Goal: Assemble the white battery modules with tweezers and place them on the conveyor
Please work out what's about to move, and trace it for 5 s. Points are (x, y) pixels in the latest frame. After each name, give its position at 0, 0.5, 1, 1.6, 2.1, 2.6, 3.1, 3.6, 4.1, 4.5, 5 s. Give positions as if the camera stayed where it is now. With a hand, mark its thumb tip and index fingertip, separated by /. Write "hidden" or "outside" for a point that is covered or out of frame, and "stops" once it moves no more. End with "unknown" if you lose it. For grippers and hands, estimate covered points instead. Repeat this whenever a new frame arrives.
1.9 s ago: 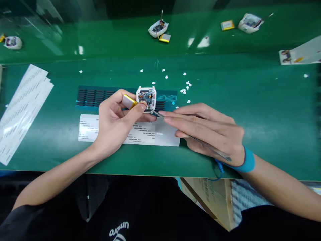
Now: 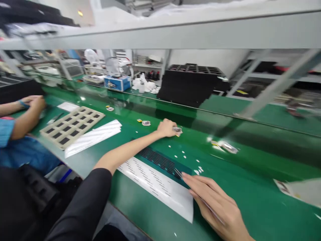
metal tweezers: (202, 198) (202, 200) (201, 202) (195, 207) (199, 204) (200, 205) (198, 202) (202, 197) (195, 203) (194, 207) (194, 211)
white module with battery: (177, 130) (180, 169) (183, 183) (180, 183) (179, 181) (183, 185) stops
left hand: (180, 131)/(177, 126) (188, 173)/(180, 166) (187, 185)/(189, 180) (183, 183)/(186, 180) (183, 180)/(181, 179) (186, 184)/(187, 183) (184, 181)/(185, 180) (184, 183)/(185, 183) (186, 184)/(180, 180) (184, 186)/(178, 181) (183, 187)/(176, 184)

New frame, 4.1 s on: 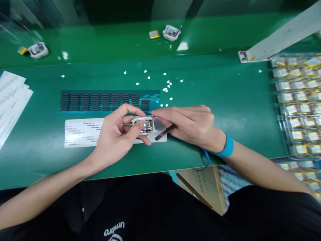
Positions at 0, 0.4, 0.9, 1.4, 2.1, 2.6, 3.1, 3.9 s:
metal tweezers: (167, 131) (165, 137) (166, 143) (166, 127) (167, 104) (168, 100) (184, 99) (180, 97)
white module with battery: (144, 125) (144, 127) (144, 129) (146, 125) (133, 108) (133, 109) (150, 127) (149, 127)
left hand: (151, 120)/(144, 118) (151, 122)/(143, 120) (150, 125)/(141, 128) (151, 123)/(150, 119) (141, 103)/(131, 108) (141, 103)/(139, 105) (154, 136)/(167, 117) (154, 133)/(164, 116)
right hand: (160, 118)/(149, 118) (159, 123)/(148, 123) (157, 124)/(146, 123) unknown

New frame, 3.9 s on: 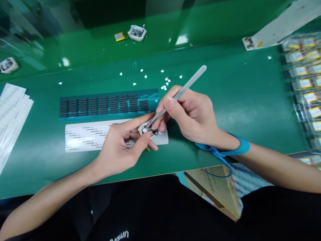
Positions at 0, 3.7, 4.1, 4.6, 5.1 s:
metal tweezers: (177, 96) (74, 127) (62, 126) (65, 103) (65, 93)
white module with battery: (148, 129) (29, 100) (30, 97) (44, 91) (55, 89)
left hand: (153, 135)/(164, 117) (61, 91)/(48, 107) (56, 91)/(54, 103) (55, 85)/(48, 79) (64, 86)/(54, 78)
right hand: (164, 100)/(161, 115) (88, 116)/(50, 115) (72, 118)/(43, 115) (72, 104)/(19, 112) (73, 98)/(17, 102)

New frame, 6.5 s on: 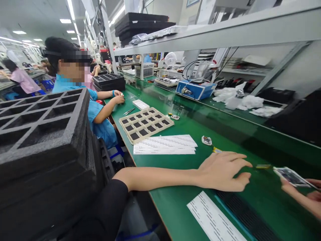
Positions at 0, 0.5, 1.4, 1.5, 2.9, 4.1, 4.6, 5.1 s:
white module with battery: (293, 195) (291, 210) (280, 211) (280, 211) (281, 214) (274, 223) (273, 218) (265, 212)
left hand: (248, 176)/(255, 173) (297, 221)/(294, 224) (293, 214)/(298, 212) (299, 217)/(301, 214) (293, 214)/(299, 219) (275, 225)/(276, 217) (279, 226)/(275, 216) (271, 218)/(274, 212)

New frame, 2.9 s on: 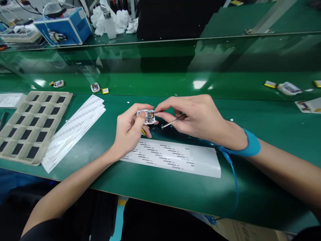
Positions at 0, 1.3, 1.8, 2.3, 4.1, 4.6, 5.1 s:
metal tweezers: (174, 121) hidden hidden (162, 126) hidden hidden (221, 138)
white module with battery: (146, 116) (153, 121) (151, 119) (147, 120) hidden (181, 171) (185, 170)
left hand: (149, 110)/(154, 110) (154, 122)/(153, 116) (153, 122)/(152, 116) (150, 120)/(150, 115) (174, 141)/(173, 138) (184, 172)/(177, 168) (186, 170)/(183, 168)

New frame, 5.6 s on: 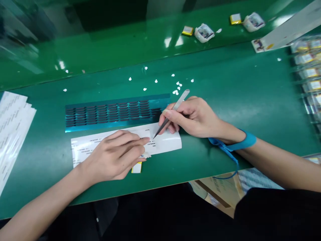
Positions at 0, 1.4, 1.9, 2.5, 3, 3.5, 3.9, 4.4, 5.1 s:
metal tweezers: (171, 114) hidden hidden hidden hidden hidden (72, 72) (218, 97) (212, 89)
white module with battery: (144, 155) (96, 122) (97, 121) (99, 119) (100, 125) (100, 126) (101, 126) (132, 143) (146, 128)
left hand: (144, 155)/(145, 152) (102, 132)/(100, 106) unknown

